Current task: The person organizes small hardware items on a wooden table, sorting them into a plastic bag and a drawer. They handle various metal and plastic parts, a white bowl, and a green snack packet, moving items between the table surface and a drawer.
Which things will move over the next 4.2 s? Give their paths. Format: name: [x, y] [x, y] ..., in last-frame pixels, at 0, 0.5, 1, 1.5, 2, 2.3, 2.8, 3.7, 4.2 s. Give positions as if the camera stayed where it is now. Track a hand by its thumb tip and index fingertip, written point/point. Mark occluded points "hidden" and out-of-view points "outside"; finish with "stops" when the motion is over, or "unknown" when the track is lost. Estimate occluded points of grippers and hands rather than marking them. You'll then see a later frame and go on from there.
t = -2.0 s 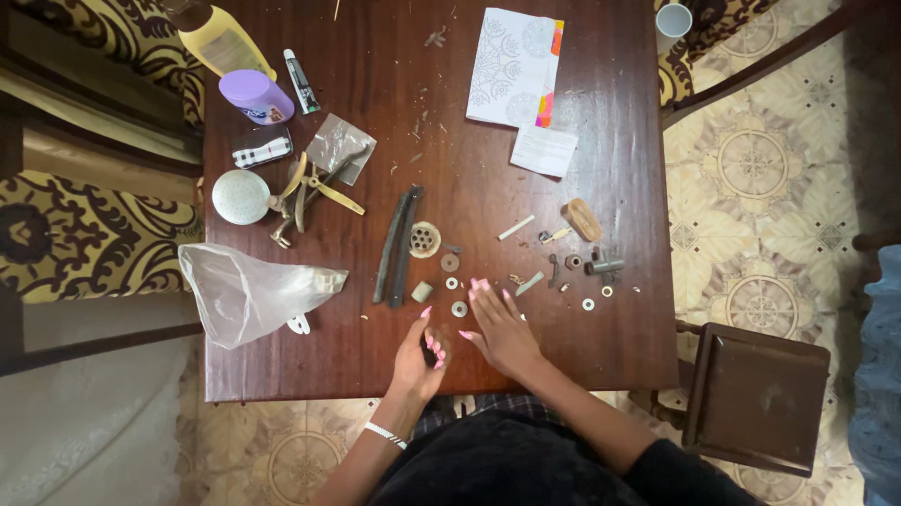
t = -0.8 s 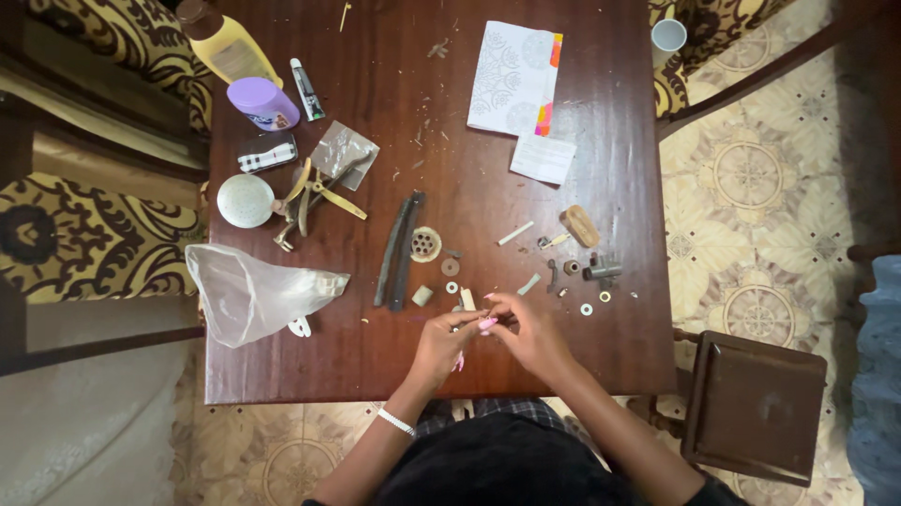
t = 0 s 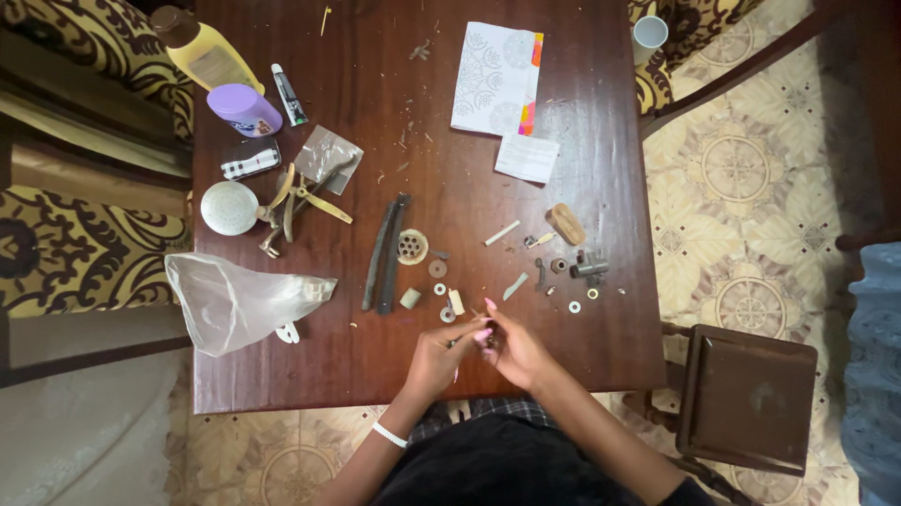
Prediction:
clear plastic bag: [239, 302] [239, 302] [239, 302] [239, 302] [239, 302] [238, 296] [261, 308] [221, 288] [226, 294]
handful of metal fittings: [453, 342] [439, 345] [463, 346] [404, 338] [338, 328] [226, 311] hidden hidden hidden
left hand: [480, 334]/[486, 319] [437, 313]/[459, 303] [440, 314]/[465, 306] [401, 311]/[404, 307] [161, 308]/[99, 305] [190, 291]/[192, 305] [200, 295]/[205, 301] [187, 291]/[158, 279] [432, 299]/[416, 283]
right hand: [498, 313]/[488, 313] [548, 280]/[510, 275] [467, 310]/[454, 331] [410, 293]/[376, 310] [329, 304]/[331, 320] [225, 294]/[215, 296] [260, 285]/[254, 287] [455, 342]/[461, 331] [502, 366]/[513, 358]

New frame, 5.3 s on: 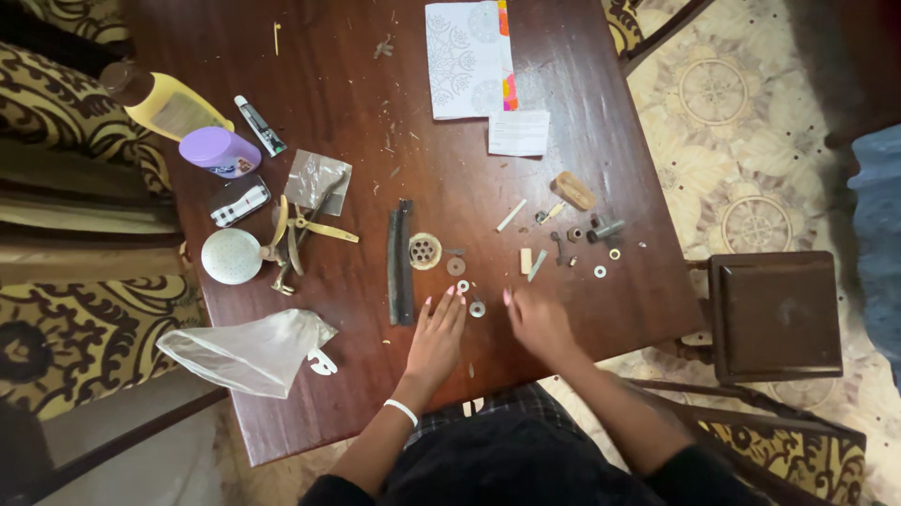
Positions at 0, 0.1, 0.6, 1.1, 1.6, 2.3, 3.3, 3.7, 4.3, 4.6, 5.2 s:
large silver washer: [477, 309] [477, 309] [493, 341] [525, 371] hidden hidden hidden hidden hidden hidden hidden
small white washer: [463, 285] [463, 285] [463, 285] [463, 285] [464, 284] [505, 355] hidden hidden hidden hidden hidden
left hand: [453, 332]/[461, 300] [456, 334]/[464, 302] [499, 401]/[494, 349] [522, 426]/[530, 380] [480, 330]/[469, 294] [516, 407]/[508, 363] [556, 370]/[563, 331] [623, 326]/[615, 275] [651, 398]/[667, 354] [641, 297]/[628, 254] [660, 397]/[674, 355]
right hand: [507, 300]/[519, 309] [501, 324]/[514, 348] [545, 370]/[527, 387] [561, 370]/[530, 365] [549, 359]/[528, 362] [548, 377]/[526, 381] [640, 369]/[623, 362] [650, 357]/[630, 353] [639, 338]/[622, 329] [653, 337]/[641, 330] [663, 330]/[641, 322]

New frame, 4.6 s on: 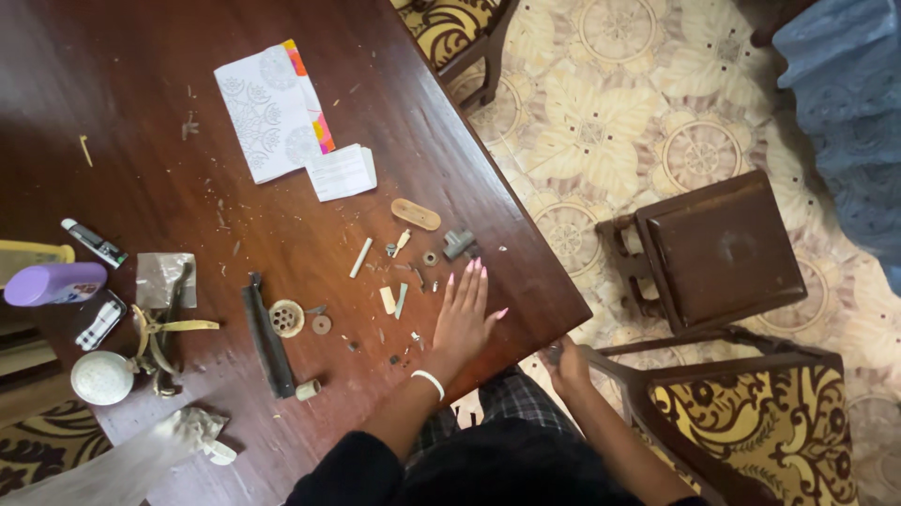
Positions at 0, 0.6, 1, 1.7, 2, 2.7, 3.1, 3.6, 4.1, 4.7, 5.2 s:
oval wooden piece: [415, 214] [415, 214] [415, 214] [410, 214] [424, 221] [466, 266] [379, 258] [331, 271] stops
left hand: [504, 310]/[481, 268] [552, 406]/[558, 358] [487, 275]/[472, 236] [422, 345]/[393, 314] [375, 357]/[349, 335] [400, 332]/[389, 312] [333, 381]/[326, 364] [249, 424]/[254, 407] [220, 456]/[247, 461] [252, 428]/[271, 429] [299, 400]/[317, 406]
right hand: [561, 330]/[549, 326] [566, 322]/[545, 318] [621, 315]/[610, 331] [412, 225]/[431, 204] [424, 223]/[433, 224] [465, 267]/[469, 270] [379, 274]/[395, 255] [327, 282]/[342, 263] [310, 331]/[336, 301] [325, 347]/[338, 362] [449, 271]/[462, 284]

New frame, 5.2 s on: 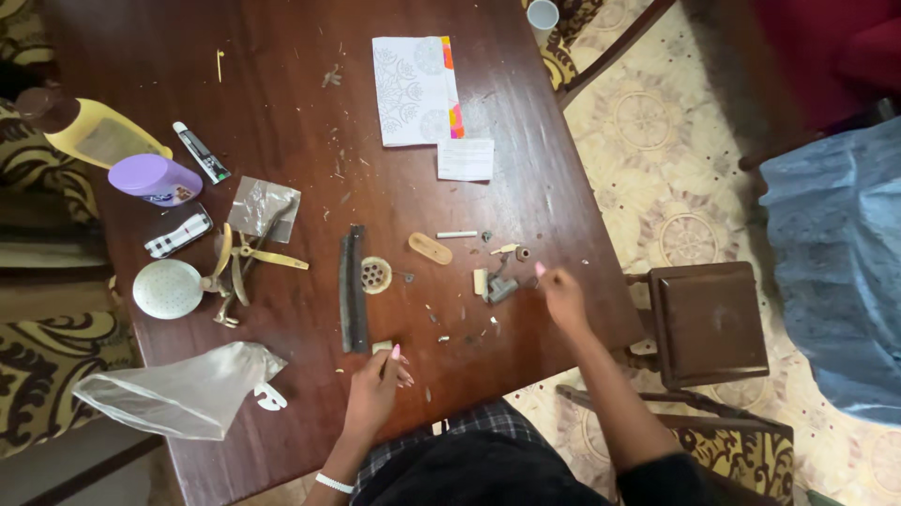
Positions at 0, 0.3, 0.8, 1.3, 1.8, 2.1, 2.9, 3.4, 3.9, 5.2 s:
gray plastic T fitting: [501, 288] [501, 288] [501, 288] [501, 288] [494, 303] hidden hidden hidden [485, 305] [485, 305]
round brass nut: [522, 254] [533, 255] [552, 255] hidden hidden hidden hidden hidden hidden hidden
small black metal lever: hidden hidden hidden [498, 277] [500, 263] [500, 297] [488, 311] [493, 308] [501, 308] [490, 260]
left hand: [397, 353]/[404, 365] [406, 359]/[413, 369] [428, 355]/[433, 362] [507, 330]/[504, 298] [490, 314]/[479, 288] [502, 291]/[512, 273] [478, 299]/[484, 291] [485, 299]/[490, 292] [479, 294]/[480, 294] [350, 370]/[348, 373]
right hand: [537, 270]/[541, 285] [508, 251]/[526, 250] [553, 246]/[549, 260] [512, 269]/[499, 256] [509, 275]/[509, 276] [517, 296]/[516, 299] [506, 333]/[496, 333] [512, 329]/[503, 332] [525, 307]/[508, 328] [454, 304]/[460, 297]

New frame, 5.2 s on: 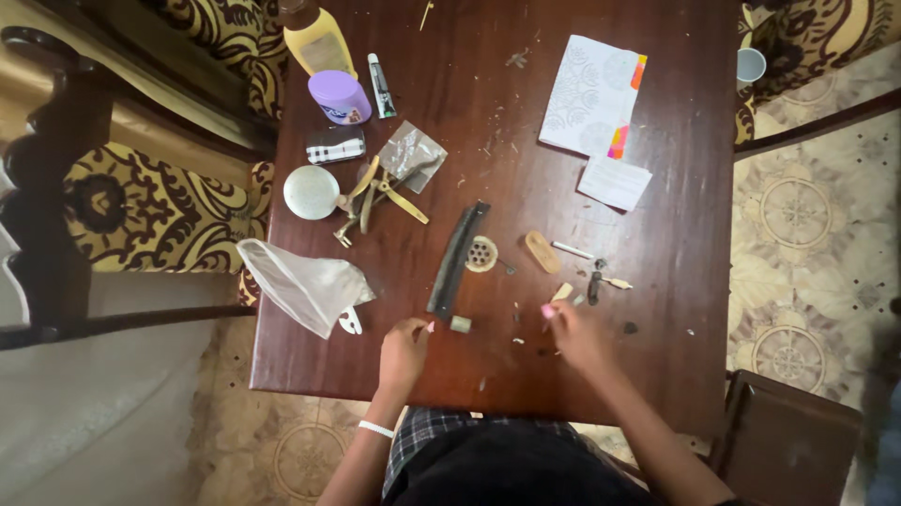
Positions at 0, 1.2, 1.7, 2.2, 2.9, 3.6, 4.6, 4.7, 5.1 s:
short gray cylinder: [460, 325] [599, 370] hidden hidden hidden hidden [620, 399] [620, 399] hidden
left hand: [430, 325]/[425, 328] [477, 323]/[467, 329] [523, 317]/[506, 315] [518, 314]/[509, 307] [527, 341]/[512, 336] [576, 353]/[568, 354] [597, 381]/[612, 372] [599, 384]/[614, 374] [585, 384]/[589, 372]
right hand: [546, 311]/[553, 307] [611, 353]/[597, 371] [589, 373]/[593, 400] [589, 366]/[595, 391] [575, 375]/[585, 401] [606, 383]/[606, 405] [631, 370]/[604, 377] [630, 371]/[603, 376] [590, 374]/[585, 385]

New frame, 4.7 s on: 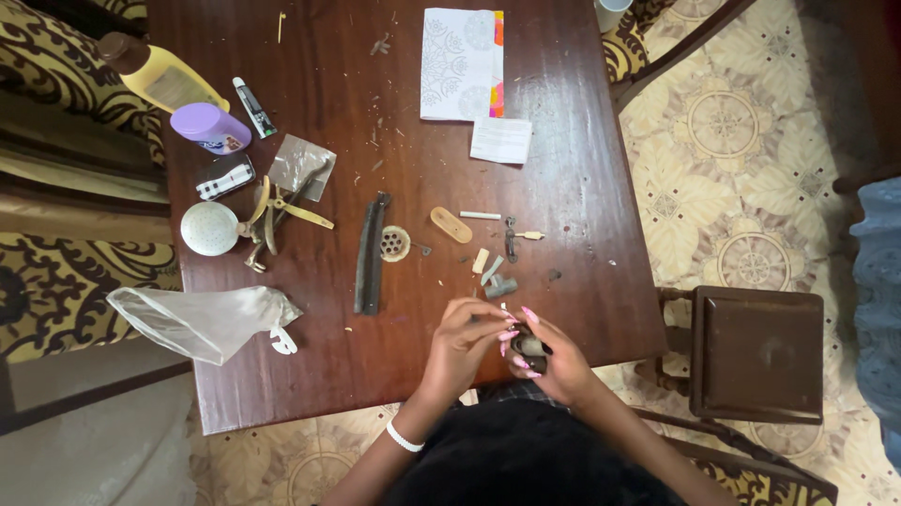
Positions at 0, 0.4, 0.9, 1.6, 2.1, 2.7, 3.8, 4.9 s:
clear plastic bag: [201, 322] [201, 322] [201, 322] [217, 325] [216, 308] [223, 310] [183, 310] outside
short gray cylinder: [531, 344] hidden hidden [255, 322] hidden hidden hidden hidden
left hand: [502, 335]/[510, 322] [496, 340]/[496, 328] [400, 329]/[397, 325] [162, 318]/[182, 336] [198, 332]/[208, 346] [212, 337]/[216, 351] [105, 357]/[96, 297] [420, 442]/[468, 473]
right hand: [532, 315]/[509, 327] [507, 329]/[508, 342] [480, 296]/[479, 304] [235, 300]/[250, 328] [229, 308]/[236, 307] [241, 308]/[246, 317] [190, 318]/[158, 309] outside

